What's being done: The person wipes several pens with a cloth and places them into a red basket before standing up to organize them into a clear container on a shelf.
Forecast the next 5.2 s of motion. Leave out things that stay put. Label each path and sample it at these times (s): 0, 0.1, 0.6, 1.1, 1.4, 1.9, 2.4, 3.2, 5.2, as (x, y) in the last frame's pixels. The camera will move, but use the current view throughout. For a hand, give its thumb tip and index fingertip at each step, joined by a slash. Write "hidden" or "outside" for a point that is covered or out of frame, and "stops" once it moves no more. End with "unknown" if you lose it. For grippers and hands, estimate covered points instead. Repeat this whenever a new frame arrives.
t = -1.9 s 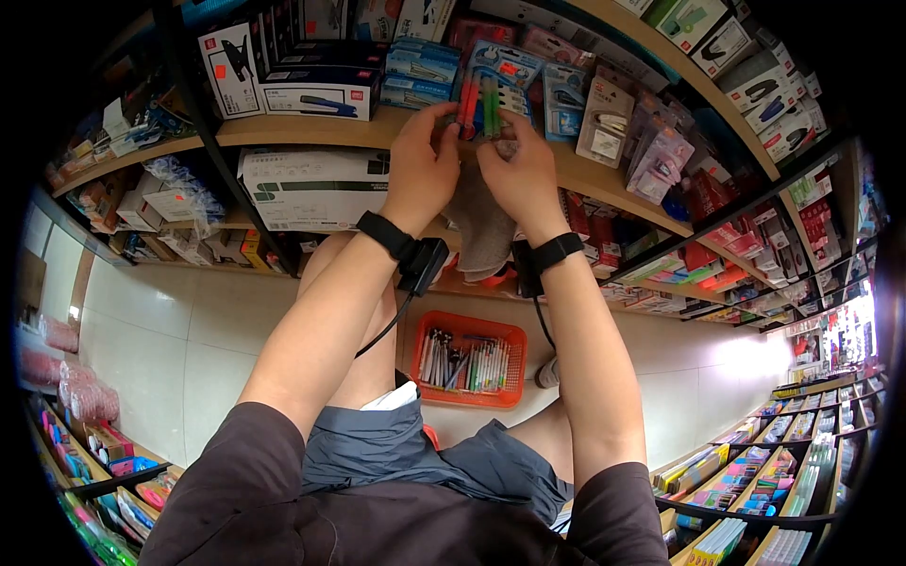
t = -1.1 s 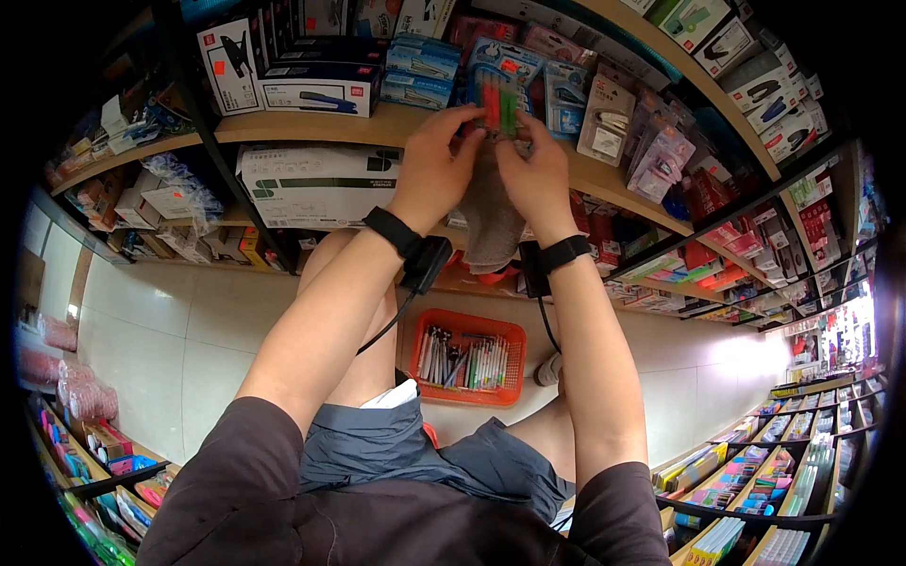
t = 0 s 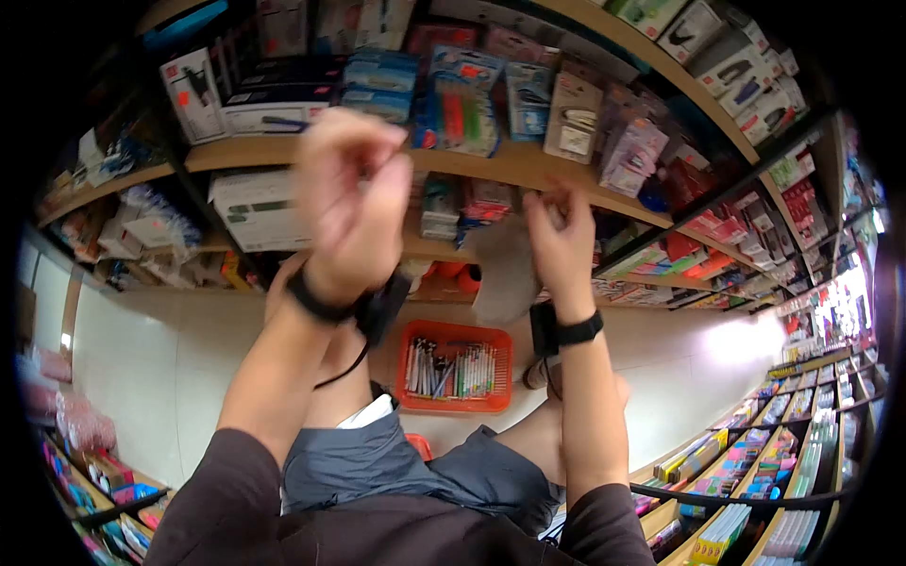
gray cloth: (505, 266) (509, 301) (534, 322) (539, 313) (532, 311) (528, 315) (526, 314) (527, 314) hidden
left hand: (392, 163)/(388, 139) (302, 396)/(269, 408) outside outside outside outside outside outside unknown
right hand: (528, 197)/(545, 178) (530, 242)/(539, 229) (536, 294)/(553, 274) (544, 302)/(553, 293) (538, 300)/(547, 292) (533, 302)/(543, 293) stops

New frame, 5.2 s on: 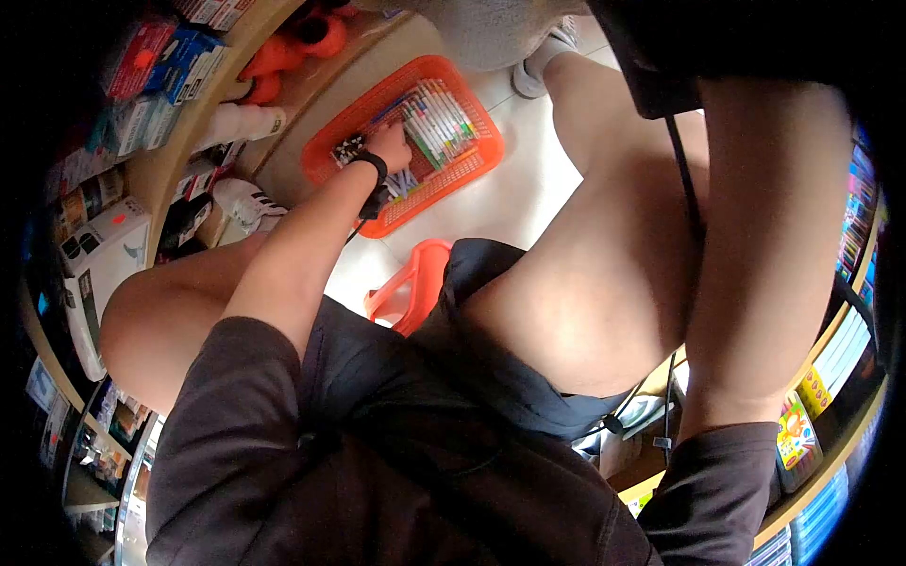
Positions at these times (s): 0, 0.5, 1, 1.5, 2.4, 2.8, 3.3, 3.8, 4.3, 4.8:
gray cloth: hidden hidden (363, 46) (150, 442) (242, 468) (249, 476) (258, 467) (214, 468) (234, 471) (236, 473)
green highlighter: hidden hidden (401, 187) (205, 489) (127, 436) (137, 456) (139, 460) (125, 399) (188, 437) (203, 453)

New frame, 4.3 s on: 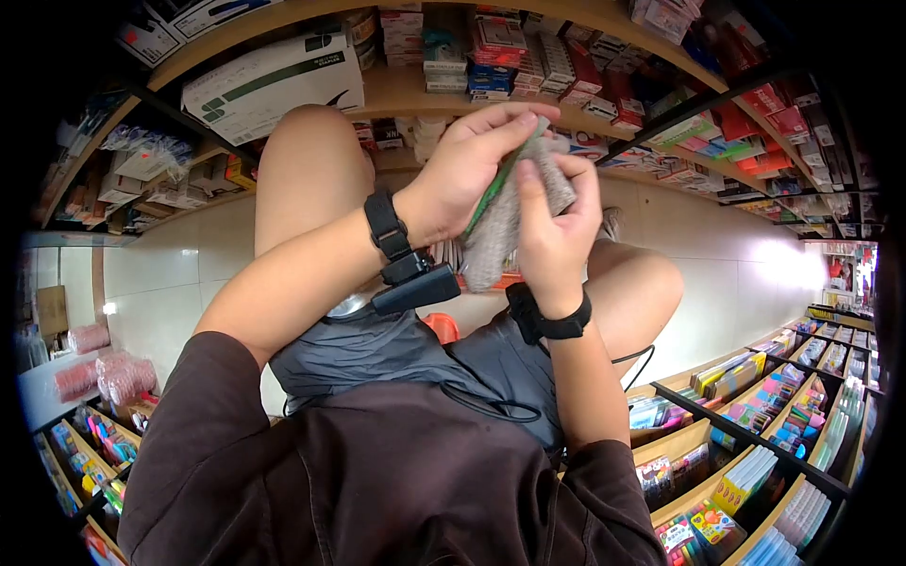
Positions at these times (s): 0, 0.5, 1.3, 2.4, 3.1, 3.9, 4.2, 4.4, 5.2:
gray cloth: (510, 215) (516, 216) (526, 214) (502, 196) (490, 198) (483, 218) (484, 207) (513, 232) (481, 125)
green highlighter: (501, 180) (500, 192) (512, 190) (512, 127) (489, 129) (481, 153) (445, 109) (468, 119) (475, 2)
left hand: (531, 118)/(555, 112) (539, 115)/(556, 108) (537, 138)/(565, 122) (504, 101)/(528, 85) (496, 88)/(494, 56) (488, 90)/(487, 64) (436, 45)/(436, 18) (445, 53)/(446, 30) outside
right hand: (522, 168)/(538, 164) (525, 170)/(540, 166) (549, 162)/(562, 164) (497, 181)/(511, 166) (483, 200)/(490, 177) (485, 198)/(487, 182) (519, 201)/(517, 182) (519, 176)/(528, 152) (518, 45)/(528, 21)

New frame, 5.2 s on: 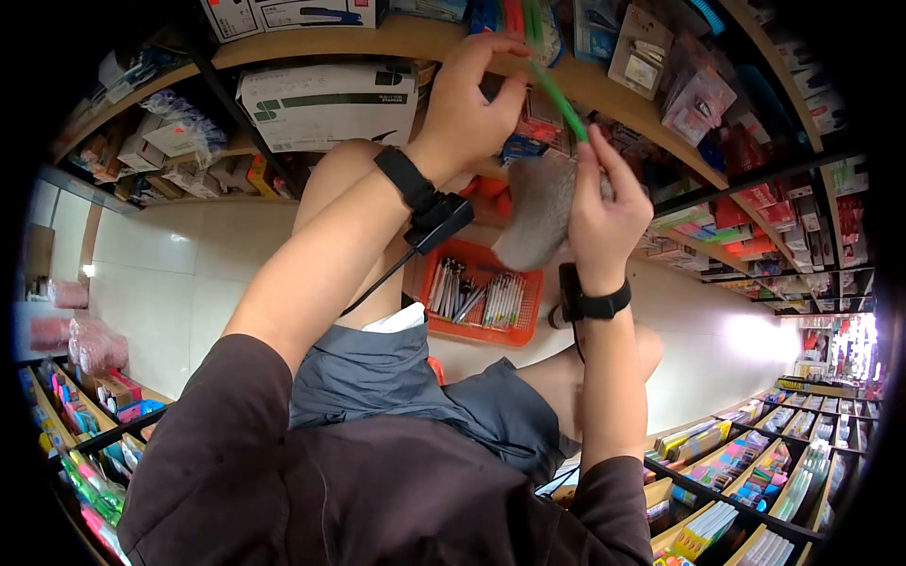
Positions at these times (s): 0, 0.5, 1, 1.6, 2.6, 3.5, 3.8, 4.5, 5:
gray cloth: (538, 209) (529, 140) (528, 148) (525, 145) (527, 238) (604, 255) (600, 249) (616, 243) (600, 235)
green highlighter: (559, 102) (546, 20) (542, 20) (542, 20) hidden hidden hidden hidden hidden
yellow highlighter: hidden hidden hidden hidden hidden hidden hidden (563, 228) (588, 232)
left hand: (520, 75)/(521, 48) (513, 70)/(506, 15) (512, 64)/(506, 17) (508, 61)/(506, 16) (516, 240)/(516, 215) (459, 328)/(457, 319) (443, 324)/(441, 318) (546, 235)/(533, 228) (560, 262)/(562, 243)
right hand: (583, 150)/(595, 130) (553, 46)/(560, 40) (545, 56)/(551, 37) (542, 53)/(549, 32) (552, 251)/(554, 233) (640, 264)/(638, 248) (632, 265)/(632, 237) (635, 221)/(628, 206) (624, 225)/(614, 211)

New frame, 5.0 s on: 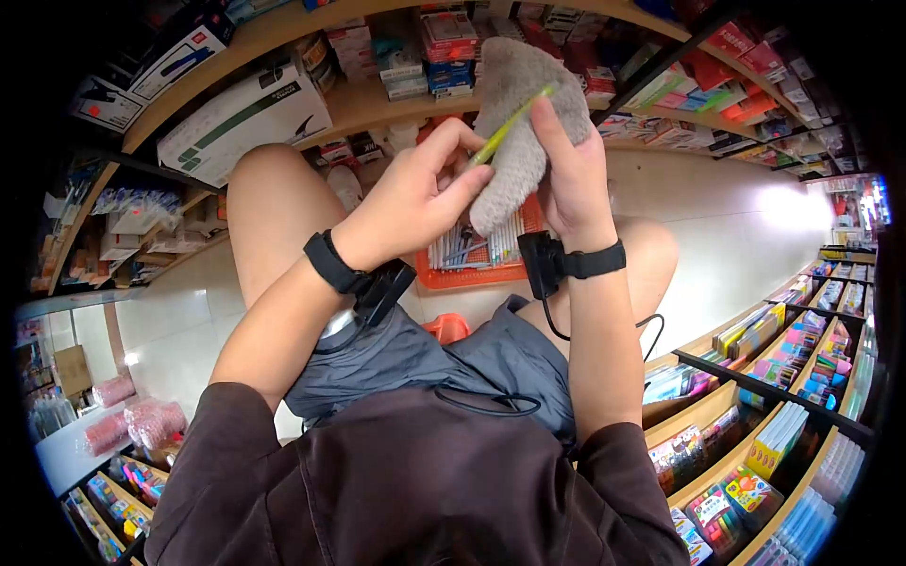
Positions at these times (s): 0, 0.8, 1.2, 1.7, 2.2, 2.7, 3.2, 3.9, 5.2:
gray cloth: (521, 125) (565, 123) (551, 126) (508, 138) (475, 159) (446, 253) (449, 168) (439, 174) (438, 174)
yellow highlighter: (507, 127) (548, 128) (547, 129) (561, 143) (556, 137) (440, 159) (395, 108) (410, 111) (412, 118)
left hand: (484, 175)/(482, 152) (469, 161)/(470, 165) (475, 160)/(472, 150) (478, 169)/(470, 175) (465, 164)/(436, 187) (443, 139)/(465, 137) (378, 79)/(409, 75) (397, 94)/(434, 94) (391, 87)/(435, 82)
right hand: (540, 101)/(530, 91) (599, 119)/(581, 84) (580, 127)/(572, 88) (502, 162)/(512, 124) (478, 170)/(468, 134) (434, 227)/(403, 216) (449, 165)/(457, 133) (410, 185)/(425, 155) (411, 189)/(421, 152)

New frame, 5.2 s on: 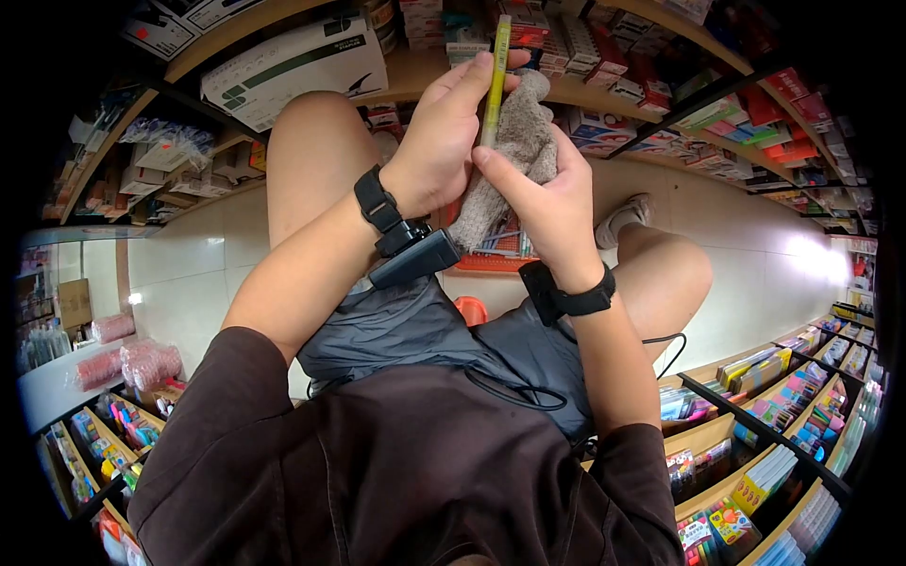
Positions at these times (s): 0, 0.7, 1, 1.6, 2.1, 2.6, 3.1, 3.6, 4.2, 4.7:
gray cloth: (512, 149) (523, 152) (518, 149) (548, 145) (584, 138) (555, 140) (498, 147) (539, 147) (552, 137) (501, 150)
yellow highlighter: (495, 88) (506, 88) (491, 81) (545, 100) (570, 116) (546, 90) (479, 89) (547, 96) (545, 94) (485, 93)
left hand: (483, 52)/(523, 58) (494, 52)/(533, 62) (476, 47)/(515, 50) (533, 93)/(562, 98) (553, 131)/(558, 124) (536, 94)/(539, 93) (464, 46)/(507, 49) (528, 100)/(551, 99) (533, 96)/(545, 99) (473, 50)/(502, 50)
right hand: (484, 158)/(497, 124) (490, 155)/(506, 119) (506, 153)/(514, 134) (545, 129)/(558, 117) (607, 109)/(613, 102) (553, 118)/(563, 114) (480, 158)/(495, 147) (535, 130)/(548, 125) (552, 121)/(559, 108) (485, 155)/(494, 145)

